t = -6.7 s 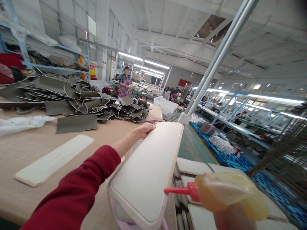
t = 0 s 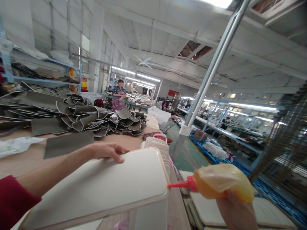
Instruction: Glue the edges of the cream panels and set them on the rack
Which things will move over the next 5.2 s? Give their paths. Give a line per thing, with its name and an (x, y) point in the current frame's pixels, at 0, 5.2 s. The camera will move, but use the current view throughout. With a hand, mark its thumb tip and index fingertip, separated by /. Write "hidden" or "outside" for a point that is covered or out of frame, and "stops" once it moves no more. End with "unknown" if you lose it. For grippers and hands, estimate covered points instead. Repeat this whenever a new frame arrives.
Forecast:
glue bottle with red nozzle: (222, 181) (195, 191)
cream rounded panel: (101, 190) (137, 169)
left hand: (124, 165)/(136, 161) (139, 145)/(138, 142)
right hand: (222, 183)/(225, 168) (192, 186)/(188, 174)

